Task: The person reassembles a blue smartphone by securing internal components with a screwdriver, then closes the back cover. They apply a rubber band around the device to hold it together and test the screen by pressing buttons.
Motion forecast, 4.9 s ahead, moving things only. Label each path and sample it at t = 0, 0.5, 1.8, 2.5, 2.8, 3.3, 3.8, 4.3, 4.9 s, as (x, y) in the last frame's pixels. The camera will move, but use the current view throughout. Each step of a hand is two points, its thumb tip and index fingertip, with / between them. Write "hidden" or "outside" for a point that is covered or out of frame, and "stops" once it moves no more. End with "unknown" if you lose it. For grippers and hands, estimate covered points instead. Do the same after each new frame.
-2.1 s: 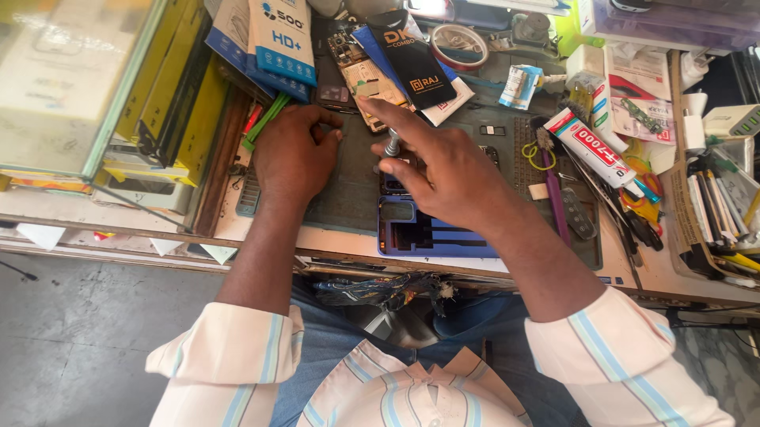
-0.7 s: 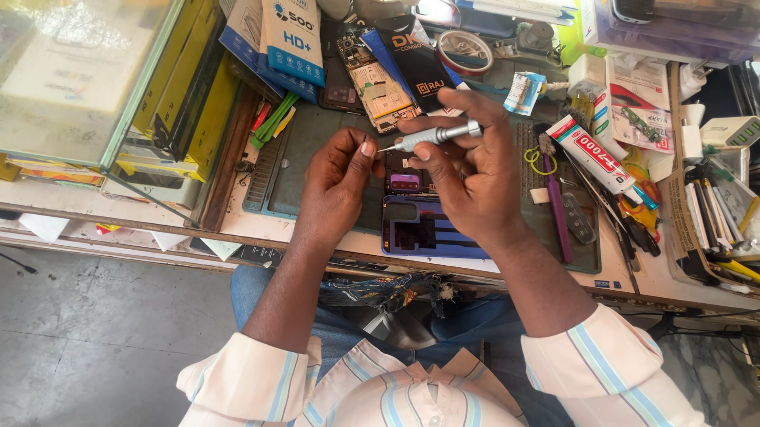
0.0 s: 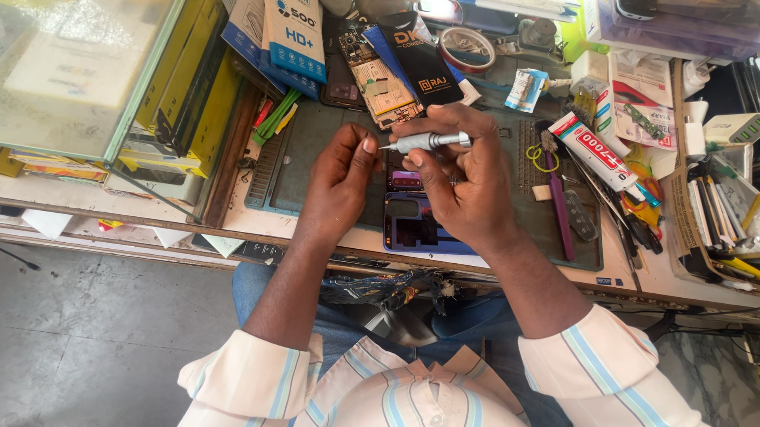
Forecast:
left hand: (371, 135)/(380, 152) (371, 139)/(381, 158) (378, 142)/(382, 162) (360, 140)/(371, 128) (353, 139)/(363, 125) (330, 122)/(336, 116) (351, 136)/(341, 132) (345, 136)/(334, 134) (371, 145)/(363, 141)
right hand: (411, 154)/(436, 108) (418, 149)/(444, 97) (421, 150)/(444, 88) (419, 159)/(422, 103) (405, 163)/(423, 85) (415, 148)/(415, 76) (409, 159)/(404, 85) (409, 159)/(403, 88) (403, 158)/(406, 95)

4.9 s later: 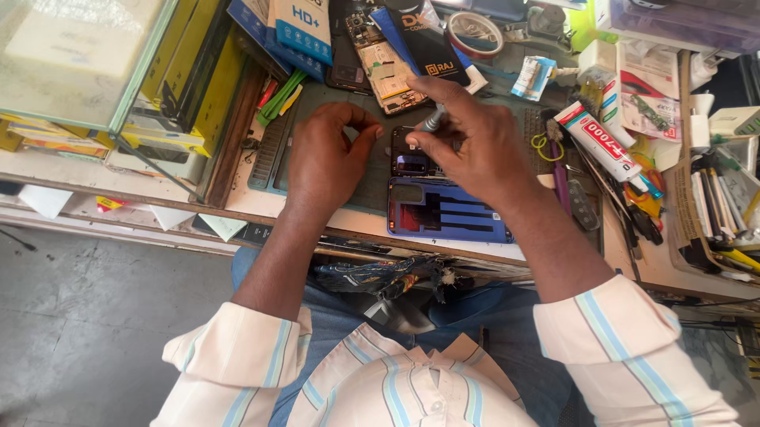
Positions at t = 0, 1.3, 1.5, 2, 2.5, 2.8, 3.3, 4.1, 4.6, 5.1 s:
silver precision screwdriver: (432, 122) (445, 113) (442, 115) (442, 114) (431, 114) (433, 115) (425, 119) stops
left hand: (377, 130)/(369, 126) (381, 141)/(388, 144) (379, 142)/(388, 143) (382, 143)/(388, 146) (381, 148)/(386, 149) (374, 133)/(391, 115) (353, 123)/(372, 107) (355, 118)/(348, 112) (360, 116)/(354, 111) (355, 121)/(352, 119)
right hand: (410, 144)/(415, 78) (425, 120)/(457, 57) (423, 123)/(453, 60) (421, 123)/(452, 60) (418, 131)/(435, 55) (417, 133)/(431, 59) (407, 139)/(408, 72) (398, 137)/(412, 80) stops

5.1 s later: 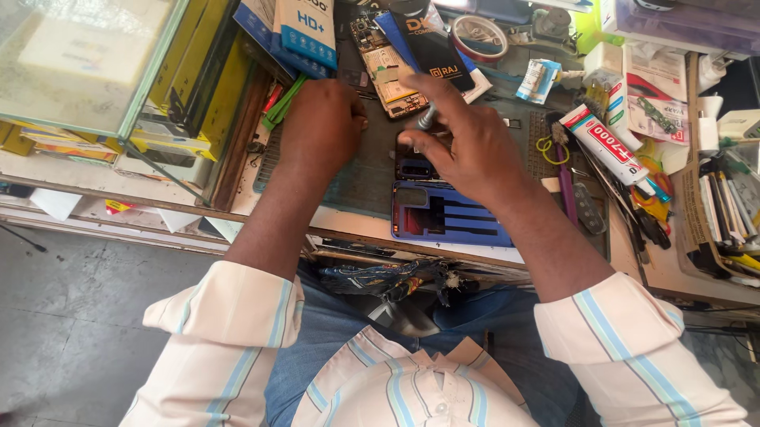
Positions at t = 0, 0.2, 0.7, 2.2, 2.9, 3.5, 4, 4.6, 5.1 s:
silver precision screwdriver: (427, 117) (455, 111) (523, 122) (467, 129) (468, 124) (567, 134) (581, 142) (576, 144) (557, 140)
left hand: (361, 121)/(358, 118) (362, 118)/(355, 115) (394, 119)/(382, 126) (408, 143)/(411, 155) (407, 142)/(414, 154) (420, 165)/(436, 145) (426, 162)/(437, 145) (420, 161)/(431, 146) (420, 160)/(432, 145)
right hand: (405, 142)/(413, 78) (441, 122)/(454, 57) (501, 123)/(545, 77) (447, 137)/(485, 75) (446, 134)/(485, 76) (544, 135)/(595, 92) (559, 146)/(608, 112) (554, 151)/(594, 107) (548, 158)/(567, 98)

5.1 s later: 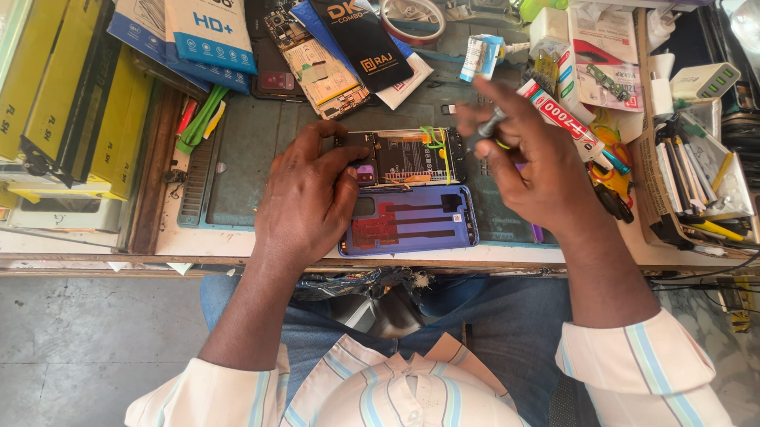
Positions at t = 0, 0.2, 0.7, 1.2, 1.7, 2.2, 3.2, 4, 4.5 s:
silver precision screwdriver: (487, 128) (489, 121) (491, 118) (488, 120) (495, 125) (508, 121) hidden (506, 154) hidden
blue phone back cover: (408, 221) (408, 221) (408, 221) (408, 221) (408, 221) (408, 221) (408, 221) (409, 216) (398, 183)
left hand: (346, 170)/(360, 150) (346, 172)/(360, 150) (347, 170)/(361, 148) (350, 172)/(362, 150) (353, 171)/(365, 148) (349, 171)/(361, 150) (349, 171)/(361, 150) (348, 172)/(360, 151) (317, 157)/(339, 129)
right hand: (482, 148)/(488, 82) (469, 136)/(480, 77) (479, 140)/(494, 78) (472, 132)/(488, 83) (483, 141)/(496, 77) (496, 127)/(524, 69) (440, 151)/(446, 138) (463, 255)/(463, 226) (465, 188)/(474, 175)

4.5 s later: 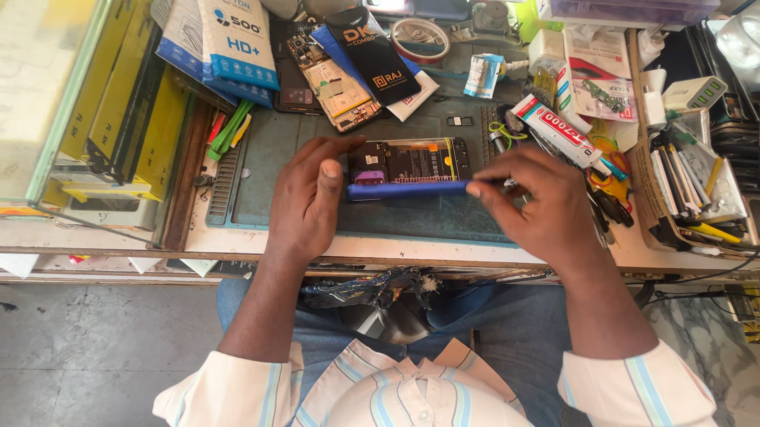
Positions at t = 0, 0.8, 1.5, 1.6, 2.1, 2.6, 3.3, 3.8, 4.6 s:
blue phone back cover: (410, 189) (407, 167) (425, 162) (430, 162) (436, 151) (414, 151) (422, 172) (409, 157) (416, 161)
smartphone body with exposed internals: (408, 160) (407, 174) (426, 170) (431, 170) (441, 159) (428, 159) (430, 182) (423, 167) (427, 171)
yellow-green rubber band: (451, 157) hidden hidden hidden hidden (459, 121) (478, 136) (461, 135) (474, 147)
left hand: (341, 158)/(358, 136) (373, 185)/(348, 134) (433, 209)/(433, 124) (435, 205)/(437, 126) (431, 192)/(430, 133) (436, 142)/(436, 141) (446, 169)/(437, 161) (430, 147)/(437, 153) (438, 154)/(440, 158)
right hand: (473, 190)/(481, 178) (450, 204)/(447, 129) (455, 194)/(451, 127) (458, 192)/(453, 123) (526, 149)/(535, 119) (471, 133)/(482, 119) (491, 139)/(500, 136) (475, 151)/(480, 151) (487, 146)/(488, 146)

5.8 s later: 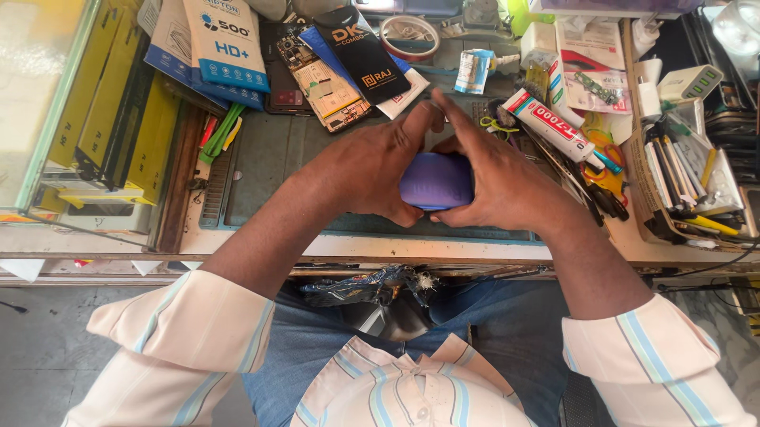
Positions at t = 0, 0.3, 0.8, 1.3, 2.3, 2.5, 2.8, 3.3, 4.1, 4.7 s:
blue phone back cover: (430, 180) (425, 173) (430, 161) (400, 186) (405, 184) (407, 182) (397, 189) (393, 194) (429, 226) (429, 259)
smartphone body with exposed internals: (430, 190) (424, 185) (413, 182) (395, 196) (404, 186) (407, 184) (397, 191) (393, 196) (429, 227) (431, 259)
left hand: (418, 217)/(439, 119) (418, 217)/(446, 96) (313, 200)/(348, 148) (306, 198)/(368, 137) (408, 167)/(353, 142) (414, 167)/(354, 138) (400, 163)/(387, 143) (391, 172)/(387, 148) (411, 203)/(423, 181) (415, 221)/(436, 216)
right hand: (439, 225)/(442, 88) (442, 219)/(453, 94) (454, 228)/(458, 127) (420, 255)/(433, 163) (424, 239)/(428, 179) (424, 240)/(430, 178) (416, 254)/(414, 193) (418, 275)/(420, 221) (454, 298)/(456, 303) (429, 268)/(457, 293)

